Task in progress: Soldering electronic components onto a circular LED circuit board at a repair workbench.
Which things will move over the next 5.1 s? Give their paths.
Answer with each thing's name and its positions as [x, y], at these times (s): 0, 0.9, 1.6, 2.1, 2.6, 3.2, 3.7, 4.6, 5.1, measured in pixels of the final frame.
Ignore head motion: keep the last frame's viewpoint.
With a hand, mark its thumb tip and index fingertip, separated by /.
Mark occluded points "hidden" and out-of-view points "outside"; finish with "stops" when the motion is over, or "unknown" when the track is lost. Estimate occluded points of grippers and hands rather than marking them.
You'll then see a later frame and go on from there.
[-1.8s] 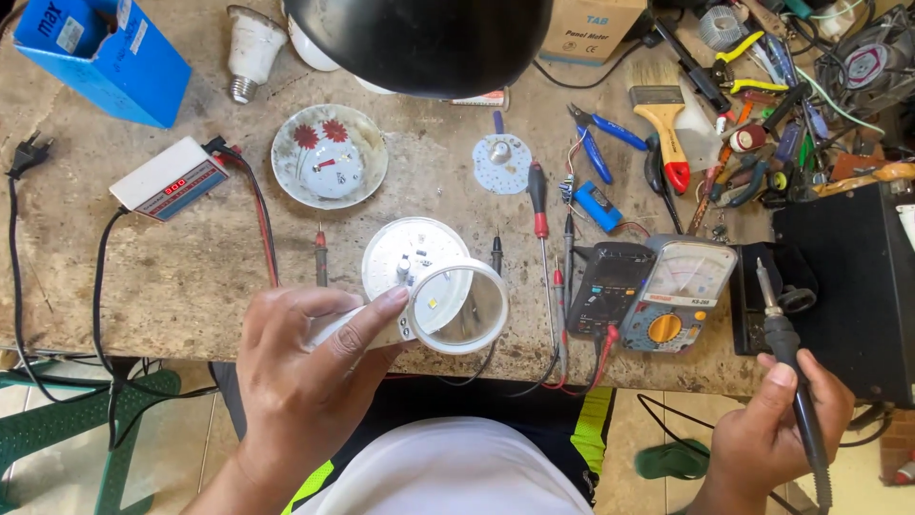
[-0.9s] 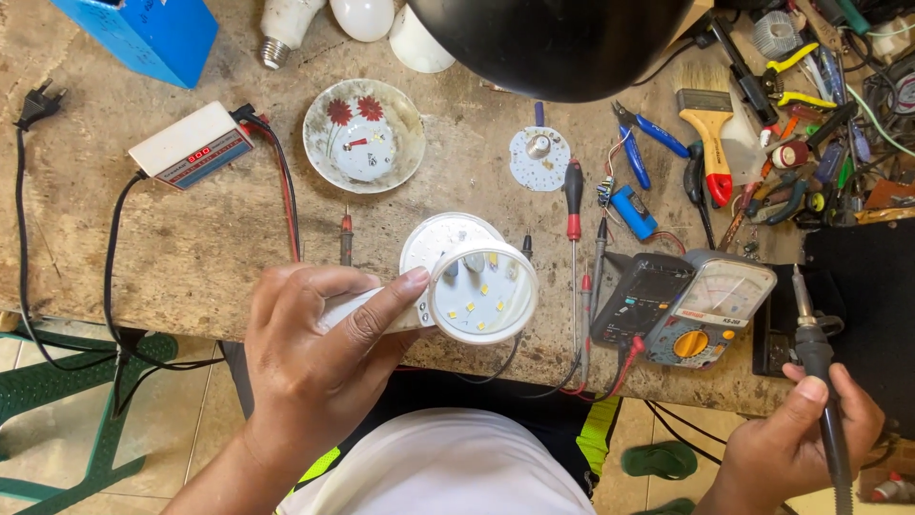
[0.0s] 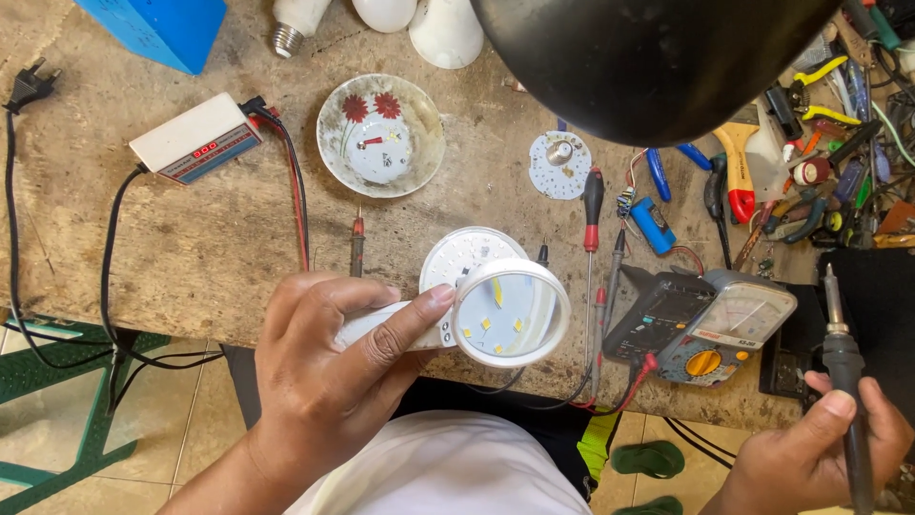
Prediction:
white magnifying glass: [455, 322] [471, 315] [470, 330] [468, 327] [471, 325] [468, 321] [469, 317] [225, 280] [212, 264]
gray and black soldering iron: [846, 381] [821, 372] [796, 365] [785, 351] [786, 350] [784, 346] [783, 343] [810, 251] [675, 195]
left hand: [430, 334]/[439, 295] [467, 330]/[472, 290] [457, 348]/[465, 308] [455, 347]/[459, 301] [459, 339]/[464, 295] [454, 334]/[457, 292] [456, 328]/[461, 287] [226, 310]/[189, 274] [327, 262]/[286, 240]
right hand: [843, 400]/[863, 387] [865, 391]/[830, 364] [835, 391]/[805, 361] [826, 376]/[797, 348] [828, 375]/[799, 346] [824, 373]/[793, 343] [822, 370]/[794, 341] [846, 290]/[803, 256] [709, 187]/[666, 191]

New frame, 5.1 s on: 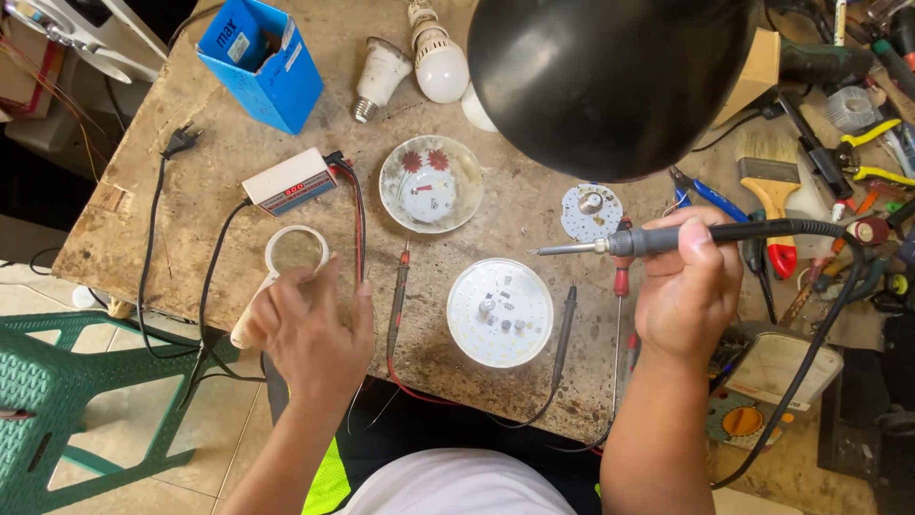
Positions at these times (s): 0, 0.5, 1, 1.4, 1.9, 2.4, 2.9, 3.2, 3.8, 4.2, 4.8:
gray and black soldering iron: [665, 239] [668, 257] [683, 251] [686, 253] [675, 269] [688, 256] [599, 277] [605, 262] [671, 273] [645, 266] [640, 267]
thin piece of solder wire: [375, 415] [412, 355] [452, 292] [450, 287] [449, 292] [468, 297] [509, 333] [527, 329] [493, 296] [498, 292] [502, 292]
left hand: [364, 284]/[335, 264] [396, 286]/[405, 270] [527, 367]/[448, 272] [503, 358]/[463, 251] [460, 300]/[441, 305] [463, 307]/[461, 310] [533, 326]/[531, 320] [503, 323]/[498, 315] [473, 301]/[464, 297] [479, 296]/[472, 297] [480, 293]/[473, 294]
right hand: [693, 232]/[659, 236] [695, 250]/[666, 247] [722, 246]/[685, 242] [725, 252]/[697, 245] [710, 266]/[692, 267] [710, 273]/[700, 250] [551, 319]/[589, 277] [552, 308]/[604, 265] [699, 268]/[669, 257] [657, 261]/[635, 256] [651, 264]/[633, 257]

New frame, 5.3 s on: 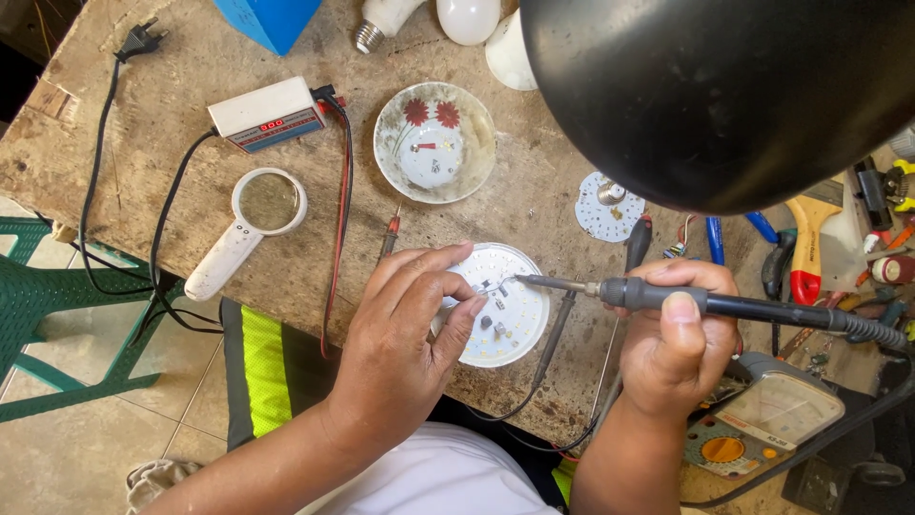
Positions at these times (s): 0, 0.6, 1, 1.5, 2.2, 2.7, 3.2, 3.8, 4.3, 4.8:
thin piece of solder wire: [497, 286] [500, 286] [503, 284] [505, 283] [485, 266] [472, 262] [474, 264] [475, 266] stops
left hand: [476, 300]/[466, 301] [479, 300]/[469, 297] [480, 299]/[469, 296] [488, 295]/[471, 296] [460, 280]/[454, 285] [456, 280]/[441, 292] [457, 279]/[444, 303] [459, 279]/[444, 301] stops
right hand: [674, 303]/[657, 283] [673, 306]/[657, 285] [672, 306]/[654, 283] [672, 307]/[656, 285] [675, 298]/[655, 281] [671, 284]/[651, 274] [694, 285]/[670, 269] [681, 277]/[659, 266] stops

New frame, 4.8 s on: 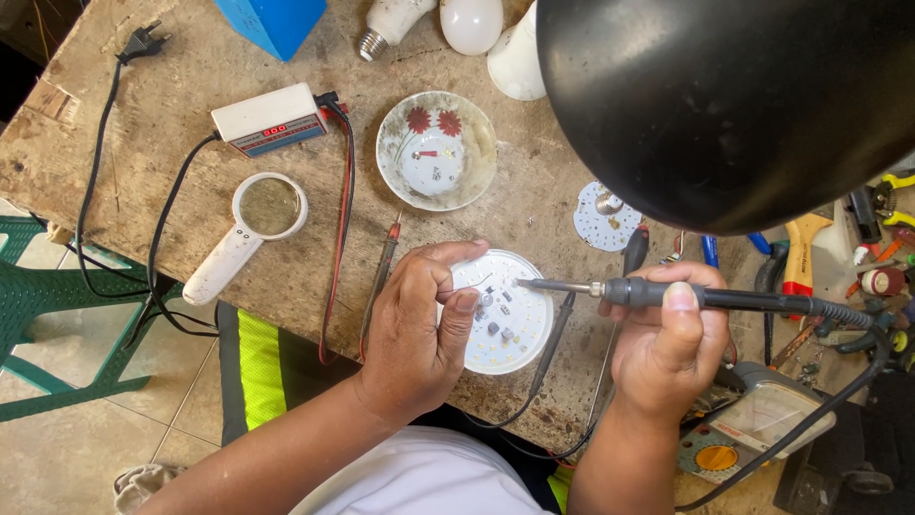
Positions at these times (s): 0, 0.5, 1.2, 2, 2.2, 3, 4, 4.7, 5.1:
white magnifying glass: [247, 236] [247, 236] [247, 236] [247, 236] [247, 236] [229, 251] [472, 348] [504, 343] [491, 328]
gray and black soldering iron: [661, 295] [657, 290] [657, 287] [723, 303] [793, 386] [722, 358] [735, 293] [727, 301] [761, 310]
thin piece of solder wire: [480, 280] [481, 280] [480, 281] [470, 291] hidden hidden [307, 220] stops
left hand: [468, 292]/[447, 310] [465, 291]/[446, 311] [465, 293]/[448, 311] [460, 306]/[444, 306] [415, 336]/[417, 325] [353, 260]/[337, 224] [433, 344]/[475, 306] [460, 344]/[500, 307] [457, 338]/[491, 299]
right hand: [685, 291]/[661, 277] [677, 284]/[654, 275] [677, 279]/[653, 273] [747, 310]/[710, 291] [828, 418]/[824, 377] [726, 373]/[726, 347] [742, 304]/[732, 273] [734, 304]/[721, 279] [742, 298]/[757, 282]

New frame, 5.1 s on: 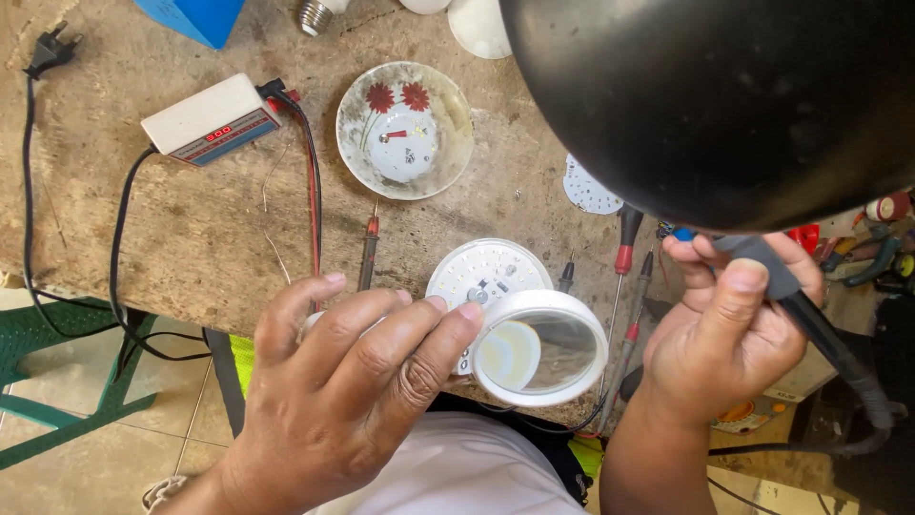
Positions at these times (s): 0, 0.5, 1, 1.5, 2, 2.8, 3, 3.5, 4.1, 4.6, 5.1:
white magnifying glass: [470, 352] [440, 330] [440, 332] [451, 342] [455, 343] [458, 348] [457, 350] [454, 350] [458, 350] [453, 351] [157, 286]
gray and black soldering iron: [769, 272] [771, 317] [765, 334] [769, 340] [766, 339] [764, 340] [766, 343] [760, 341] [755, 337] [753, 337] [769, 349]
left hand: [435, 360]/[470, 309] [431, 337]/[459, 300] [427, 339]/[462, 300] [431, 346]/[466, 307] [429, 347]/[465, 306] [431, 348]/[467, 308] [432, 347]/[467, 310] [427, 350]/[463, 308] [432, 342]/[463, 305] [428, 343]/[457, 310] [155, 297]/[124, 261]
right hand: [749, 262]/[763, 239] [780, 323]/[758, 321] [771, 343]/[756, 312] [771, 352]/[763, 319] [768, 349]/[761, 322] [770, 351]/[760, 323] [769, 354]/[760, 325] [765, 351]/[753, 324] [756, 348]/[745, 319] [754, 348]/[744, 319] [775, 362]/[757, 331]

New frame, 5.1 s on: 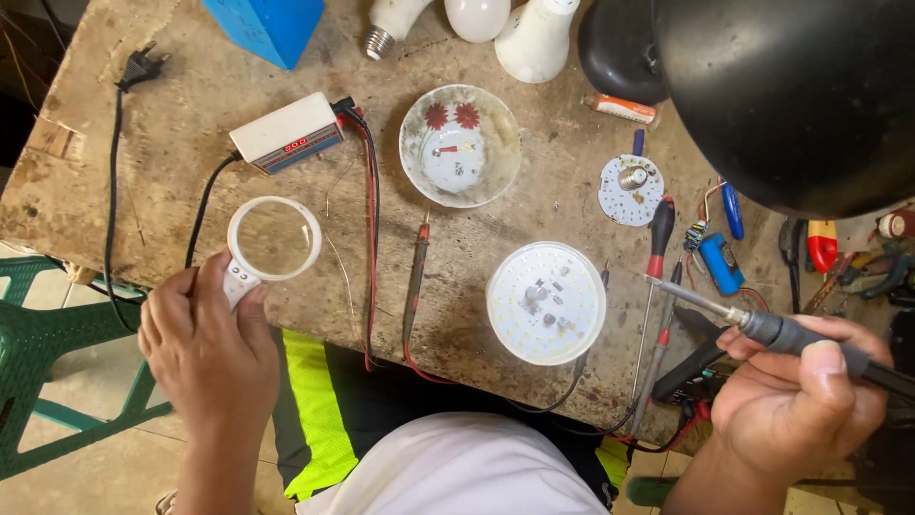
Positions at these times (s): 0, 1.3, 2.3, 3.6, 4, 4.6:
white magnifying glass: [246, 278] [246, 252] stops
gray and black soldering iron: [809, 343] [802, 381] [736, 340] [721, 318] [721, 317] [725, 350]
thin piece of solder wire: [337, 257] hidden [562, 268] [565, 262] [565, 263] [546, 264]
left hand: [247, 286]/[219, 253] [354, 202]/[333, 175] [535, 274]/[536, 268] [549, 267]/[537, 267] [551, 266]/[537, 265] [531, 270]/[524, 268]
right hand: [817, 353]/[796, 328] [811, 392]/[790, 358] [727, 336]/[716, 323] [713, 313]/[703, 303] [713, 311]/[702, 301] [721, 350]/[720, 330]

